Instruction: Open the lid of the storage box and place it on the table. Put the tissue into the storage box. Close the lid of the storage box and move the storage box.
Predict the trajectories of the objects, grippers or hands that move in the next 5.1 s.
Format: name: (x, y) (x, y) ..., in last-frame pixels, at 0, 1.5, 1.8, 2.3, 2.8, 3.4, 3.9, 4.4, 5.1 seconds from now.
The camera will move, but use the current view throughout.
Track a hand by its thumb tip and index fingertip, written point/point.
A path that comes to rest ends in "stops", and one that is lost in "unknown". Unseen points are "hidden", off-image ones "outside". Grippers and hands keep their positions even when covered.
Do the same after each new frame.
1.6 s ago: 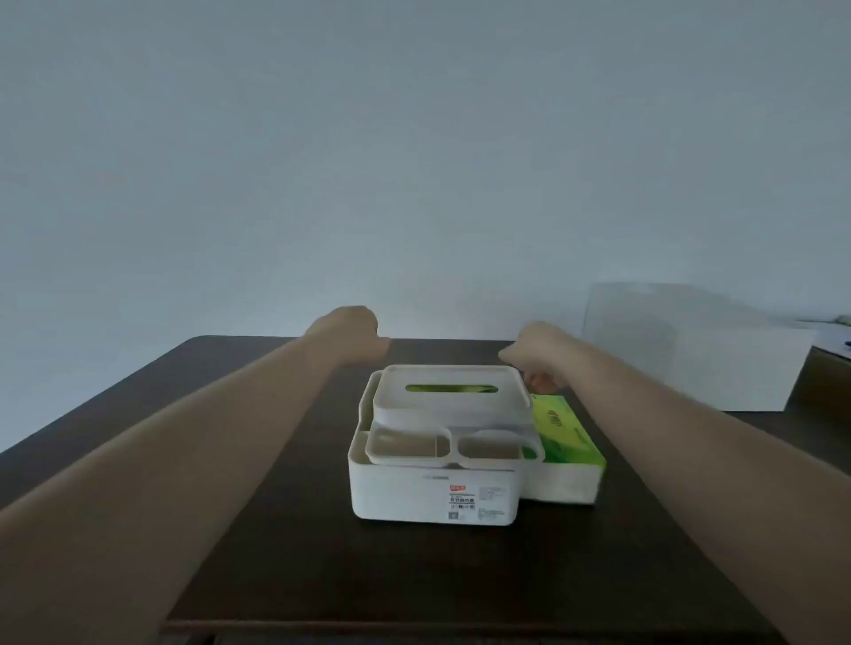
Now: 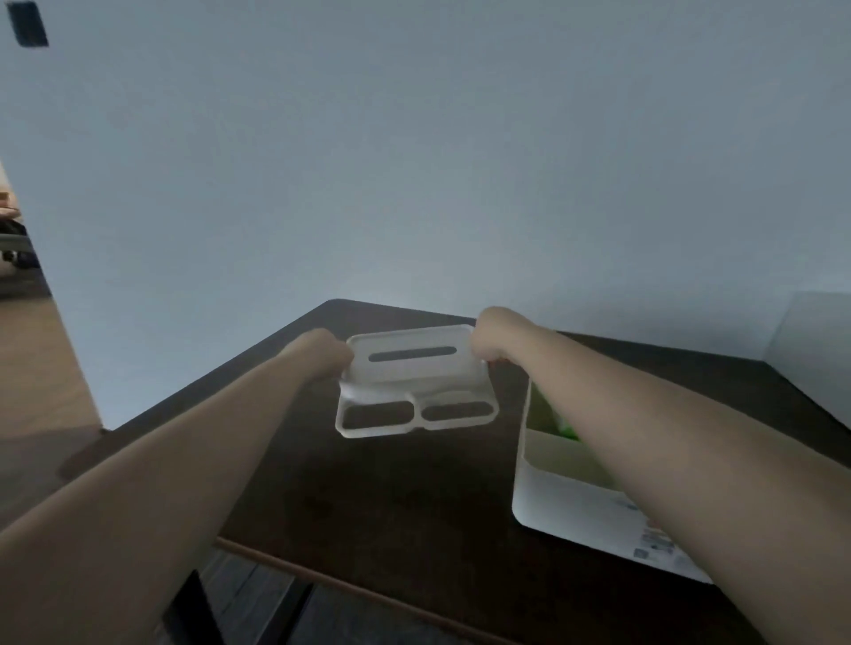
white slotted box lid: (415, 380) (493, 428) (493, 428) (493, 428) (493, 428) (493, 428) (493, 428) (430, 430) (486, 374)
thin green tissue pack: (558, 423) (558, 423) (613, 414) (617, 383) (540, 334) (529, 367) (553, 372) stops
thick green tissue pack: (786, 499) (786, 499) (777, 501) (786, 511) (775, 373) (652, 399) (643, 425) (663, 441) (671, 430)
left hand: (339, 357)/(337, 368) (581, 350)/(544, 381) (601, 377)/(563, 397) (575, 329)/(579, 333) (497, 296)/(496, 309) (483, 357)/(485, 361) (462, 364)/(463, 372) (361, 397)/(341, 378) (352, 322)/(365, 321)
right hand: (491, 353)/(496, 358) (717, 381)/(727, 379) (708, 438)/(751, 435) (703, 463)/(733, 421) (723, 360)/(752, 287) (625, 417)/(562, 334) (609, 440)/(560, 373) (580, 376)/(565, 356) (613, 339)/(595, 325)

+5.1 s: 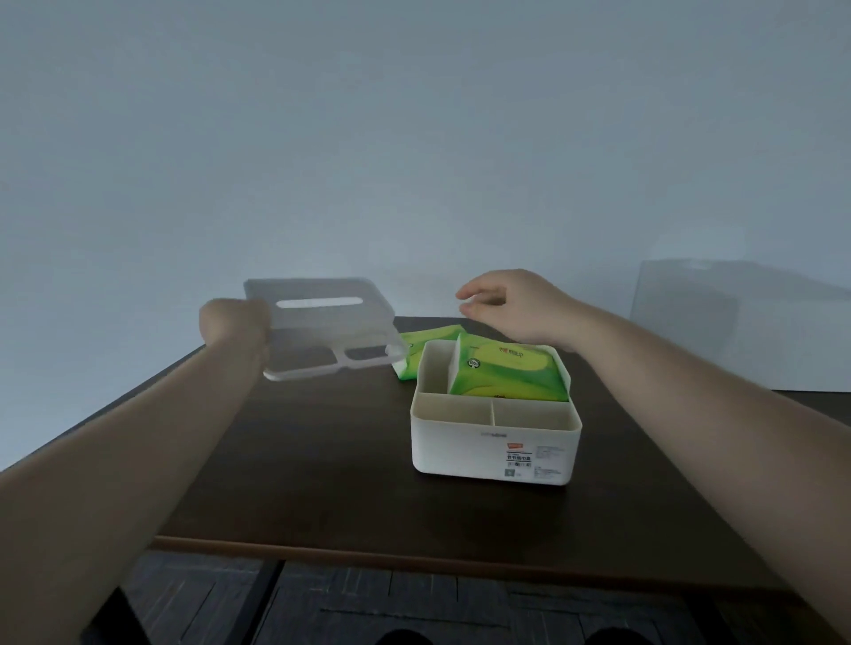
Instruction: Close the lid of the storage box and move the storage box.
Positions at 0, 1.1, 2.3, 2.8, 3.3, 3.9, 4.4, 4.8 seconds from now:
white slotted box lid: (326, 326) (532, 385) hidden (512, 388) (512, 395) (529, 399) (571, 389) (643, 344)
white storage box: (495, 430) (495, 430) (495, 430) (496, 437) (497, 442) (497, 440) (518, 427) (591, 394)
thick green tissue pack: (509, 370) (509, 370) (509, 370) (509, 370) (509, 370) (503, 369) (529, 362) (605, 336)
left hand: (254, 321)/(266, 318) (417, 350)/(417, 350) unknown
right hand: (461, 303)/(454, 296) (585, 360)/(588, 365) unknown

